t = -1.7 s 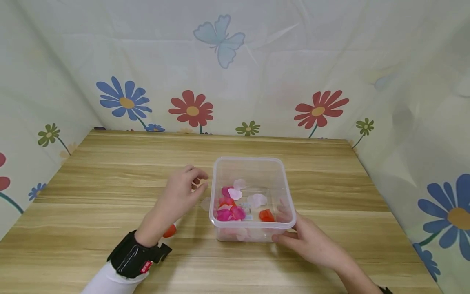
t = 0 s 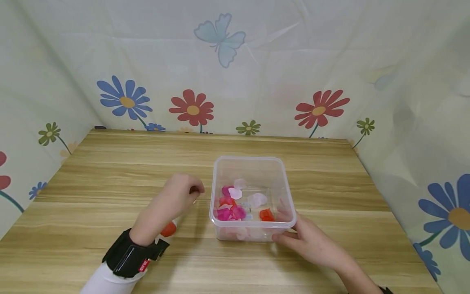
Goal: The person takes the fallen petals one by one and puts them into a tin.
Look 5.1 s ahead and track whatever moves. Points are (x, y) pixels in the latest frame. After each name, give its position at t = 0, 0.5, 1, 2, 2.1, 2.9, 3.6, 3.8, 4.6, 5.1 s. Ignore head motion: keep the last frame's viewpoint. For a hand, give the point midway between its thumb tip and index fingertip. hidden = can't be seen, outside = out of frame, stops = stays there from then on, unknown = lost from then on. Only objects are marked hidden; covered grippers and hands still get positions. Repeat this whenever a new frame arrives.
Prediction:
left hand: (208, 192) (223, 185) (236, 199) (209, 178) (207, 180) (202, 197) (205, 195) (205, 192) (224, 185) (237, 198)

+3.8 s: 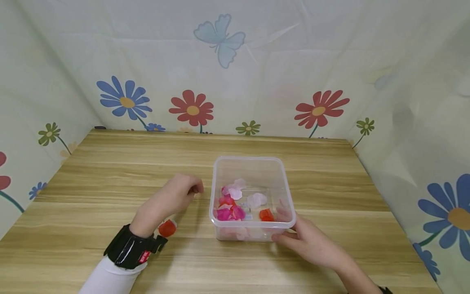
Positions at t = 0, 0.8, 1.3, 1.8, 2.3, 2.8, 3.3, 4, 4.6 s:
red petal: (178, 190) (178, 190) (178, 190) (178, 190) (178, 190) (178, 190) (180, 190) (176, 185) (192, 177)
magenta petal: hidden hidden hidden hidden (187, 193) (187, 193) (187, 193) (184, 191) (193, 183)
left hand: (205, 192) (224, 185) (237, 198) (217, 176) (199, 171) (192, 180) (189, 192) (187, 186) (198, 178)

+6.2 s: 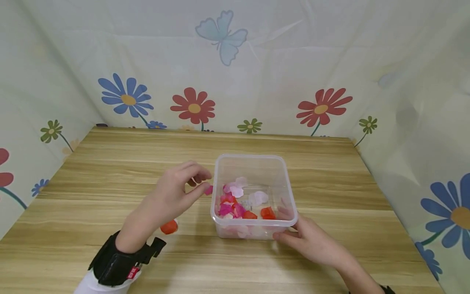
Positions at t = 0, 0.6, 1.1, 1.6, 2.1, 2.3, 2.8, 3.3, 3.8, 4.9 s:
orange-red petal: (170, 227) (170, 227) (170, 228) (170, 228) (171, 228) (170, 229) (172, 220) (191, 196) (209, 182) (231, 203)
left hand: (215, 184) (191, 206) (178, 223) (176, 220) (178, 219) (178, 221) (182, 213) (200, 194) (214, 179) (237, 194)

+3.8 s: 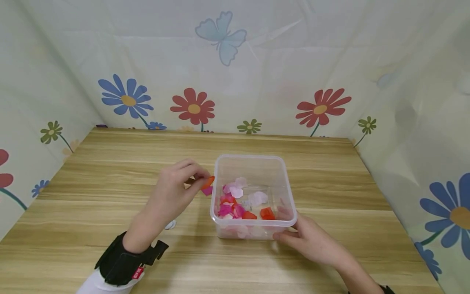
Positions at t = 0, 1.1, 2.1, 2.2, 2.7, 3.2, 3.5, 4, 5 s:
orange-red petal: (209, 182) (231, 204) (231, 212) stops
white petal: hidden hidden hidden hidden (167, 211) (170, 211) (171, 210) (172, 203) (205, 176)
left hand: (214, 180) (236, 194) (213, 179) (207, 180) (179, 196) (178, 207) (176, 208) (176, 202) (211, 178)

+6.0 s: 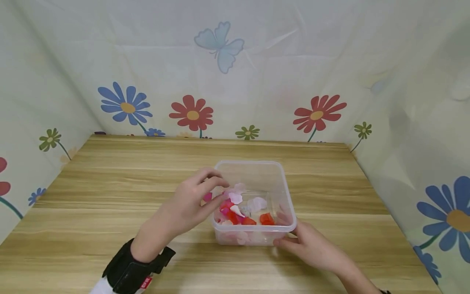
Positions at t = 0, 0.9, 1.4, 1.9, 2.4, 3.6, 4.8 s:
bluish-white petal: (167, 229) (167, 229) (167, 229) (167, 230) (166, 228) (193, 183) (225, 208)
left hand: (231, 194) (183, 206) (174, 222) (174, 224) (172, 221) (197, 184) (235, 195)

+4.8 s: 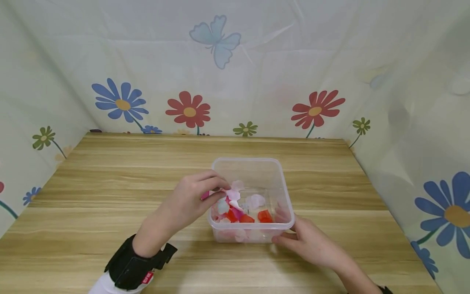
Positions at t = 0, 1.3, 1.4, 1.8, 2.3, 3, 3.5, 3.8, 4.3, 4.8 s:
magenta petal: (205, 195) (205, 195) (205, 195) (205, 193) (204, 196) (200, 201) (196, 183) (212, 176) (228, 200) (237, 208)
left hand: (232, 193) (213, 187) (213, 189) (216, 192) (215, 195) (205, 199) (203, 179) (217, 175) (232, 187) (215, 174)

